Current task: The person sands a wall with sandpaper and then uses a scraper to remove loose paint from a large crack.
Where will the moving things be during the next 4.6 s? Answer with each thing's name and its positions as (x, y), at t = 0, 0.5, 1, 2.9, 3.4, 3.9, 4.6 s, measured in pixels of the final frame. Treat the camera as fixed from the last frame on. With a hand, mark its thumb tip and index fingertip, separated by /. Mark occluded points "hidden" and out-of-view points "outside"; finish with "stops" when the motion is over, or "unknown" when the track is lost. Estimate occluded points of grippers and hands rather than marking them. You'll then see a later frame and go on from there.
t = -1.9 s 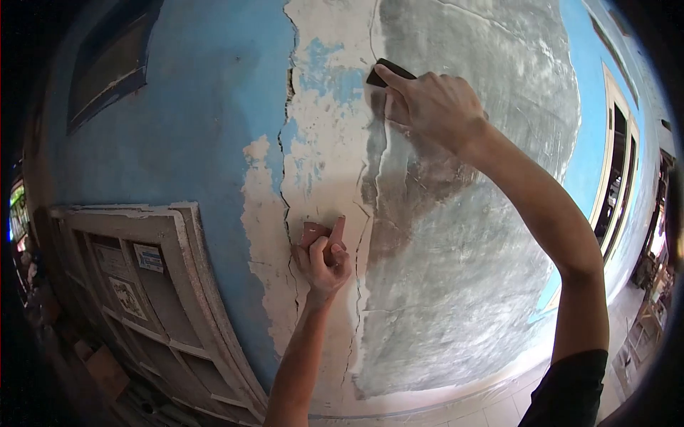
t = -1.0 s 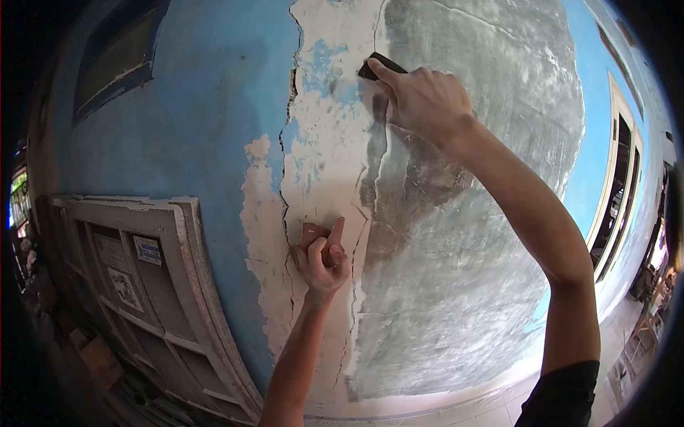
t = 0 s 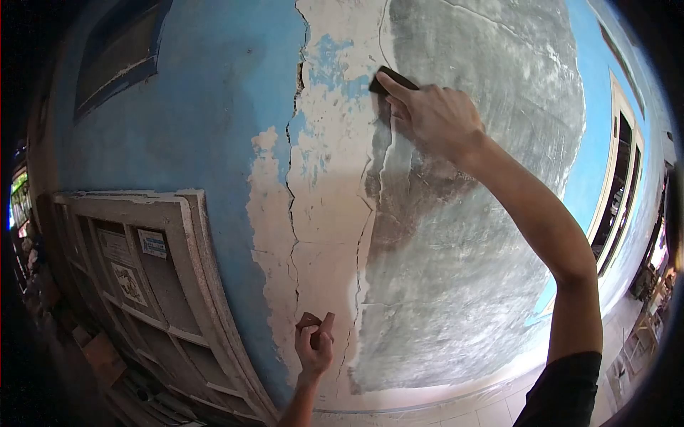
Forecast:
folded reddish-brown sandpaper: (312, 325) (293, 370) (307, 378) hidden hidden hidden hidden
left hand: (328, 333)/(318, 329) (306, 375)/(300, 375) (317, 382)/(311, 382) unknown

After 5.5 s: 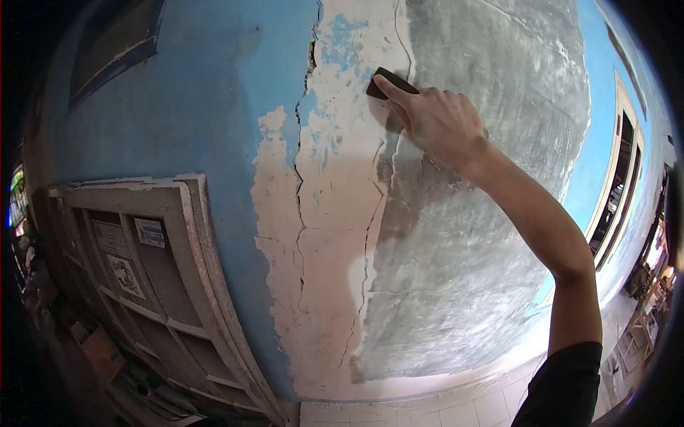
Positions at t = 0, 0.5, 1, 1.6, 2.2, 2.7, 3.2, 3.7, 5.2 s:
dark metal paint scraper: (393, 85) (375, 91) (371, 74) (369, 63) (428, 237) (432, 426) outside outside (451, 254)
folded reddish-brown sandpaper: hidden hidden hidden hidden outside outside outside outside (221, 130)
left hand: (305, 425)/outside outside outside outside outside outside outside outside (246, 137)/(254, 124)
right hand: (398, 110)/(384, 79) (375, 109)/(362, 83) (377, 92)/(368, 69) (367, 77)/(360, 56) (405, 253)/(412, 217) outside outside outside (452, 288)/(458, 253)

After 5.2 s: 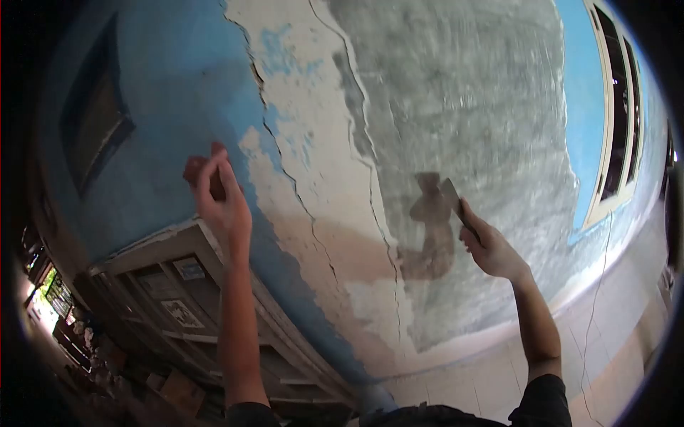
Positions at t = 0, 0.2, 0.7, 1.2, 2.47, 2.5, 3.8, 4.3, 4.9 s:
dark metal paint scraper: (455, 203) (407, 134) (345, 33) outside (266, 3) outside outside outside outside
folded reddish-brown sandpaper: (204, 171) (191, 92) (186, 68) (183, 73) stops
left hand: (226, 168)/(228, 155) (204, 92)/(210, 77) (203, 68)/(210, 61) (201, 72)/(207, 66) (204, 75)/(209, 69) stops
right hand: (466, 236)/(462, 200) (431, 170)/(419, 128) (377, 70)/(351, 37) (320, 3)/outside (287, 15)/(276, 7) (286, 13)/(276, 6) outside outside outside

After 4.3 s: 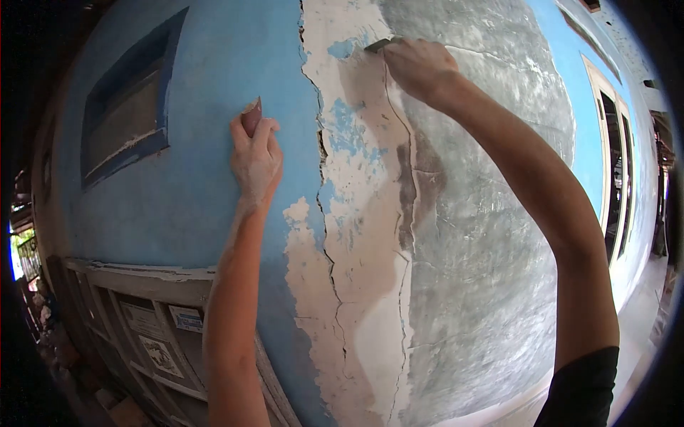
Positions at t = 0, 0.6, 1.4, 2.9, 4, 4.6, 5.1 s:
dark metal paint scraper: (384, 45) (382, 38) (408, 122) (402, 149) (403, 138) (405, 148) (407, 153)
left hand: (267, 127)/(276, 124) (267, 128)/(275, 124) (270, 127)/(276, 125) (255, 130)/(255, 120) (253, 127)/(256, 123) (273, 128)/(281, 127) (274, 129)/(281, 126)
right hand: (399, 63)/(396, 63) (400, 61)/(400, 63) (423, 130)/(413, 110) (408, 176)/(409, 174) (407, 167)/(400, 161) (408, 169)/(401, 142) (405, 171)/(399, 149)

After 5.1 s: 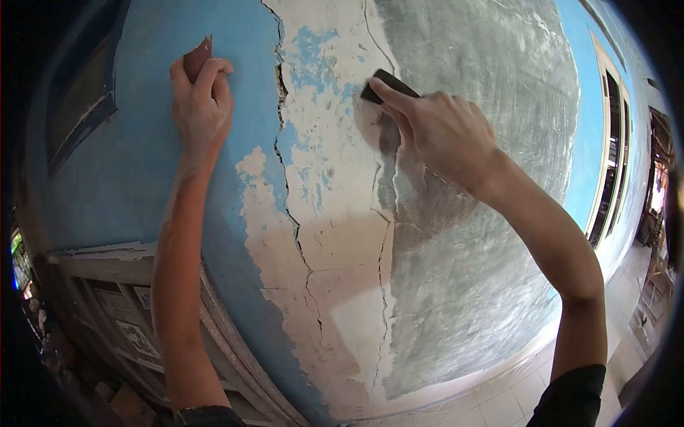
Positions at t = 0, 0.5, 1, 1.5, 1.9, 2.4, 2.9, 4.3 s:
dark metal paint scraper: (390, 90) (381, 82) (383, 93) (382, 101) (376, 95) (368, 96) (358, 89) (378, 90)
right hand: (387, 111)/(381, 84) (399, 122)/(379, 80) (400, 138)/(379, 88) (402, 141)/(379, 95) (393, 129)/(368, 89) (394, 133)/(369, 95) (364, 115)/(357, 88) (379, 112)/(371, 84)

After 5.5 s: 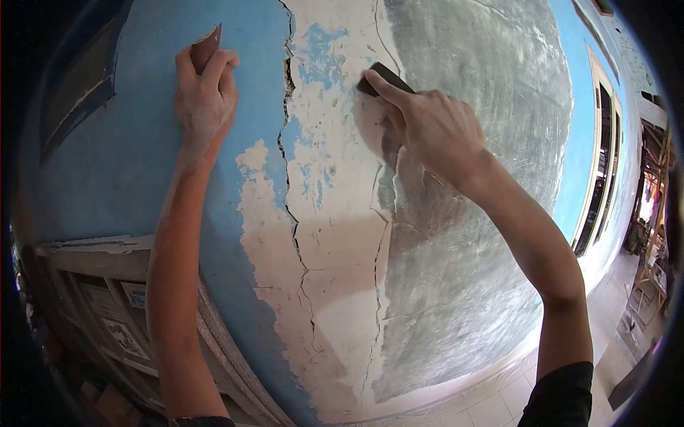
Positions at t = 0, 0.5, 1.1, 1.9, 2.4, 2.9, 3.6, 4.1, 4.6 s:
dark metal paint scraper: (385, 82) (385, 90) (382, 88) (370, 85) (365, 76) (368, 76) (350, 64) (356, 78) (363, 70)
folded reddish-brown sandpaper: (205, 49) (205, 49) (204, 50) (204, 49) (207, 55) (205, 54) (211, 54) (222, 53) (231, 48)
right hand: (384, 104)/(376, 78) (382, 113)/(376, 86) (378, 110)/(372, 83) (371, 113)/(364, 82) (365, 100)/(356, 72) (366, 97)/(357, 72) (351, 88)/(344, 61) (354, 104)/(351, 74) (355, 89)/(356, 62)

